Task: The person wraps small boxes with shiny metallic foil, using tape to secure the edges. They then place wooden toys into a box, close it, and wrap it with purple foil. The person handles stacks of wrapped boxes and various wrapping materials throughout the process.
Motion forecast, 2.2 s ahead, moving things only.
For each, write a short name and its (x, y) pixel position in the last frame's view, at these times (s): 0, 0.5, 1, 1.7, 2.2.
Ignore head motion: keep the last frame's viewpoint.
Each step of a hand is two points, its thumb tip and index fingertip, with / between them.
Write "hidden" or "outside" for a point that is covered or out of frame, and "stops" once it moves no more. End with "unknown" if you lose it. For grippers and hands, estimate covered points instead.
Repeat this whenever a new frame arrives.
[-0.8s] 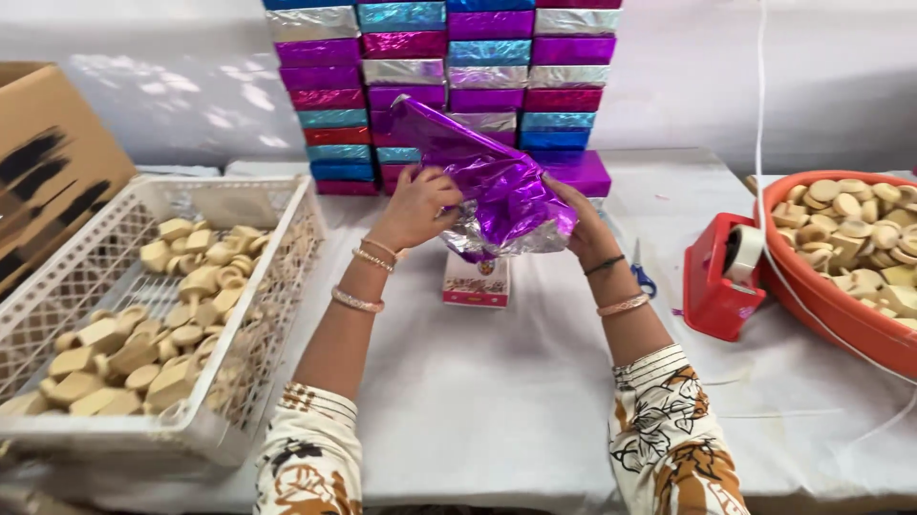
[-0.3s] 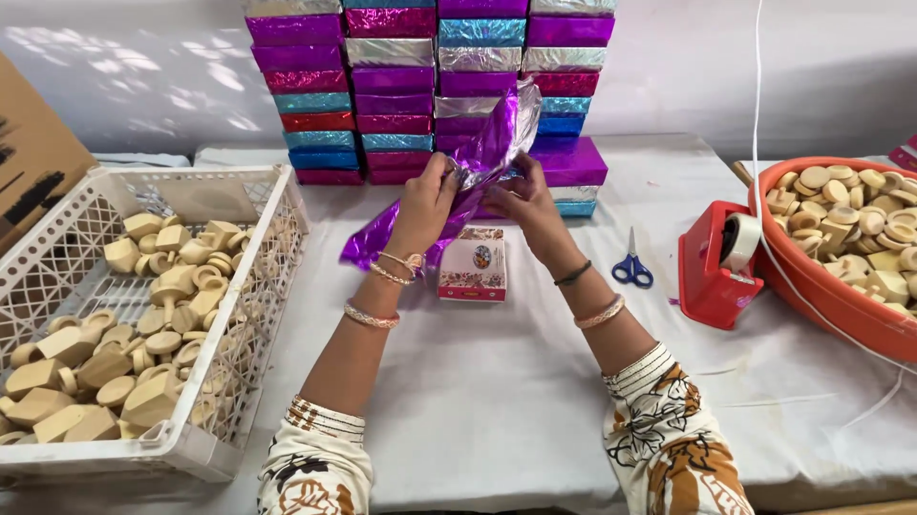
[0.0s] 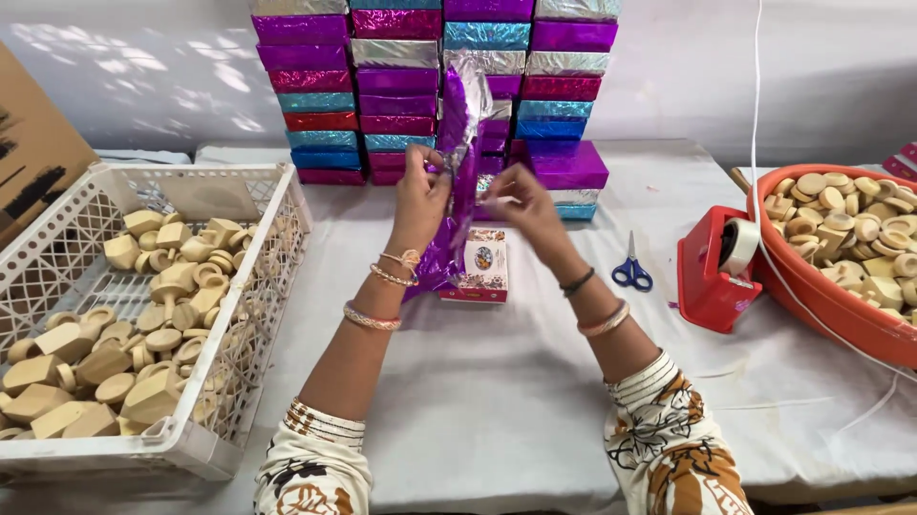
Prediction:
purple and silver foil sheet: (456, 186) (447, 223) (454, 235) (451, 232) (457, 207)
left hand: (449, 172)/(437, 161) (451, 168)/(461, 165) (460, 195)/(461, 144) (469, 206)/(465, 134) (401, 184)/(384, 113)
right hand: (494, 194)/(500, 184) (491, 195)/(489, 184) (498, 192)/(492, 185) (488, 220)/(489, 212) (547, 186)/(549, 205)

